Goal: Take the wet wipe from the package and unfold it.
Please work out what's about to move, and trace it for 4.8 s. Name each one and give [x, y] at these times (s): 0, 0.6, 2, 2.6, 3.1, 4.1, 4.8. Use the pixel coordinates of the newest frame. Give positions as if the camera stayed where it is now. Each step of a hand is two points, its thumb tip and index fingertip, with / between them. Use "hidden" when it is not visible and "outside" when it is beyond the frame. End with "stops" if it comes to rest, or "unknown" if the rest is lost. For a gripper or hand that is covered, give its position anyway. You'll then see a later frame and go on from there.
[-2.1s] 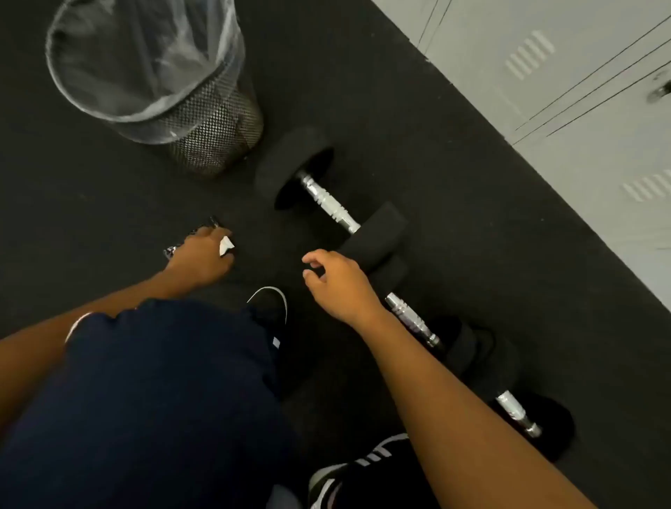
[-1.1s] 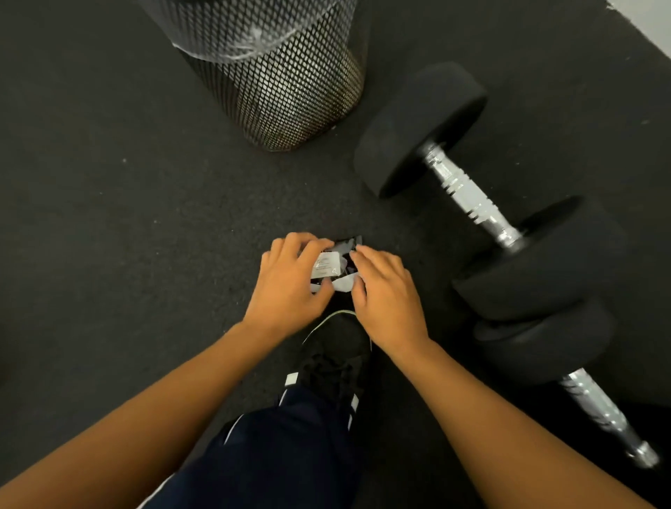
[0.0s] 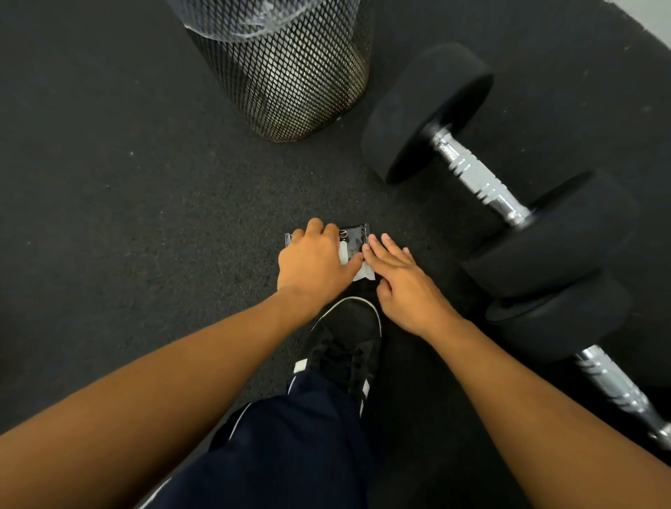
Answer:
black and white wet wipe package: [330, 253] [328, 252] [318, 257] [320, 253] [317, 253] [284, 209] [281, 212]
white wet wipe: hidden hidden hidden [316, 252] [349, 239] [345, 262] [363, 235]
left hand: [359, 252]/[331, 240] [348, 244]/[337, 237] [294, 258]/[294, 271] [294, 245]/[294, 259] [317, 262]/[327, 247] [286, 238]/[288, 194] [351, 229]/[356, 218]
right hand: [385, 278]/[368, 238] [373, 288]/[367, 235] [324, 249]/[333, 247] [336, 242]/[334, 258] [371, 239]/[360, 235] [345, 261]/[349, 245] [370, 247]/[384, 208]

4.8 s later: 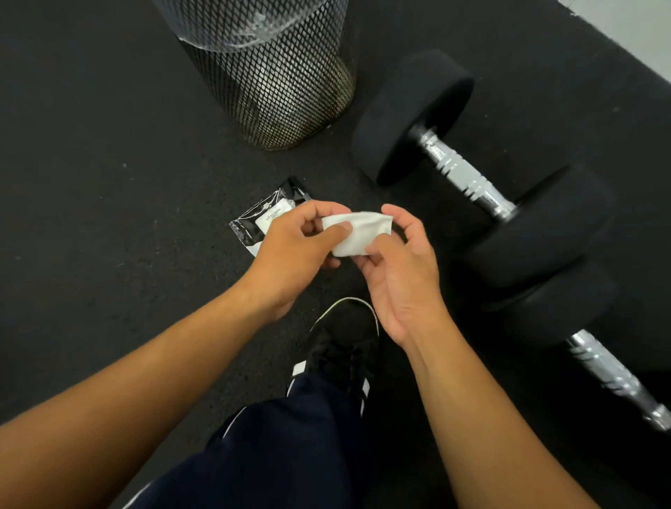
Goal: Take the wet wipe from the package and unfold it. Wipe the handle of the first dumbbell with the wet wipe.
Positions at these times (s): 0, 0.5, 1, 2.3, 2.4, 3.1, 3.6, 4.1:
white wet wipe: [356, 233] [397, 209] [427, 158] outside outside outside outside outside
left hand: [345, 227]/[350, 217] [399, 229]/[398, 211] [422, 155]/[418, 155] outside outside outside outside outside
right hand: [364, 244]/[376, 207] [419, 197]/[426, 177] [431, 156]/[433, 136] outside outside outside outside outside

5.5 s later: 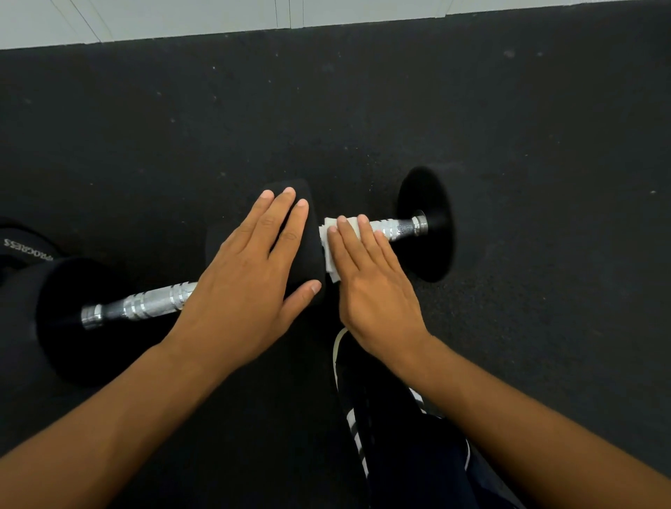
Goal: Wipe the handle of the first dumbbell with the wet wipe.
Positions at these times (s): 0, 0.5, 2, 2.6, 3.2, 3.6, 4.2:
white wet wipe: [341, 246] [332, 241] [333, 250] [349, 249] [349, 243] [336, 251] [358, 242]
right hand: [348, 274]/[338, 228] [334, 263]/[326, 219] [344, 277]/[330, 231] [364, 275]/[346, 230] [363, 263]/[349, 220] [343, 278]/[331, 235] [372, 265]/[355, 225]

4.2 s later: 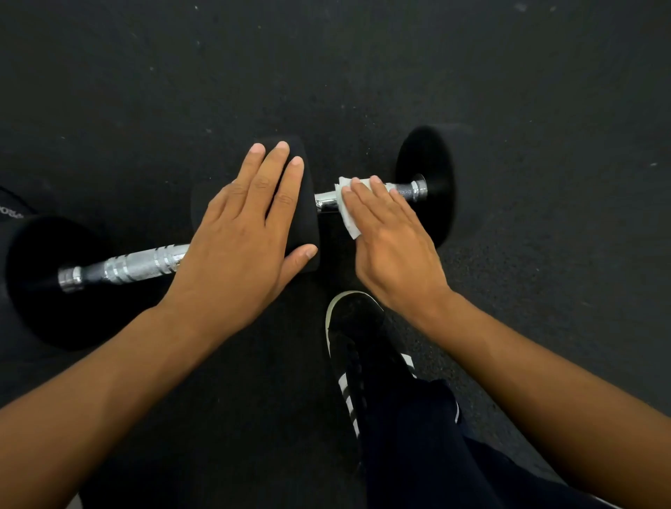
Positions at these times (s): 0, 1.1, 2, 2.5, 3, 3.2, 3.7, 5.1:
white wet wipe: [354, 206] [389, 214] [380, 194] [386, 197] [386, 192] [401, 196] [393, 198] [404, 187]
left hand: [305, 244]/[285, 158] [382, 220]/[367, 203] [378, 224]/[391, 179] [385, 222]/[381, 171] [383, 215]/[376, 164] [415, 227]/[413, 174] [393, 222]/[393, 175] [395, 222]/[390, 167]
right hand: [368, 230]/[351, 188] [400, 217]/[382, 202] [455, 171]/[459, 136] [457, 171]/[460, 136] [459, 170]/[461, 136] [458, 172]/[461, 137] [460, 170]/[462, 137] [461, 164]/[461, 131]

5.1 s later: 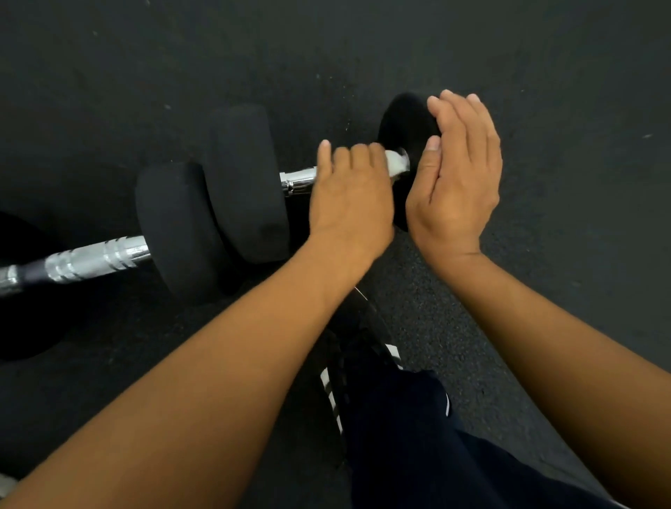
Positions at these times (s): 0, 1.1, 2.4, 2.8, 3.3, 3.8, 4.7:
white wet wipe: [386, 165] [387, 166] [366, 166] [358, 167] [347, 167] [337, 168] [315, 167]
left hand: [376, 204]/[369, 143] [394, 208]/[390, 148] [302, 162]/[275, 85] [278, 155]/[249, 100] stops
right hand: [446, 137]/[446, 99] [444, 136]/[445, 99] [369, 221]/[380, 160] [357, 205]/[359, 137] [343, 208]/[344, 141] [324, 215]/[318, 149] [329, 237]/[314, 173]

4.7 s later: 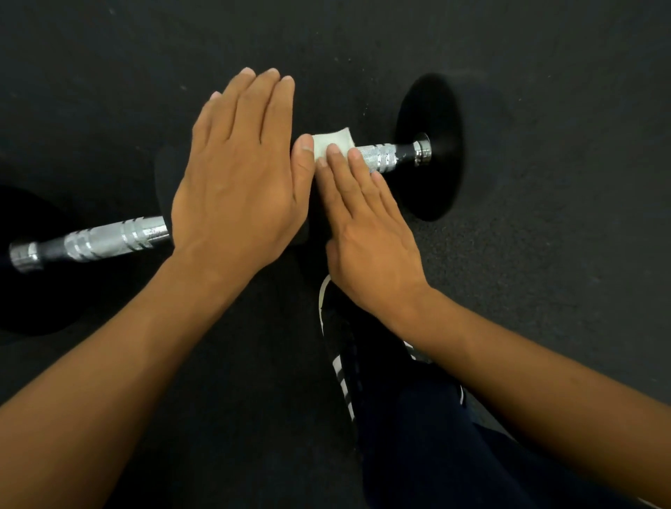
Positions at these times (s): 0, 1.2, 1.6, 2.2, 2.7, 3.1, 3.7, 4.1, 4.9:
white wet wipe: [334, 150] [390, 152] [386, 149] [409, 147] [399, 145] [395, 148] [377, 159] hidden hidden
left hand: [296, 132]/[273, 74] [383, 187]/[376, 121] [397, 218]/[395, 145] [413, 195]/[409, 121] [404, 193]/[409, 124] [401, 201]/[402, 128] [334, 166]/[335, 76] [301, 145]/[275, 89] [300, 149]/[274, 88]
right hand: [346, 223]/[333, 157] [461, 122]/[471, 69] [463, 125]/[468, 72] [465, 120]/[469, 73] [462, 128]/[467, 78] [433, 168]/[422, 117] [378, 192]/[374, 129] [302, 166]/[306, 171] [374, 165]/[380, 142]

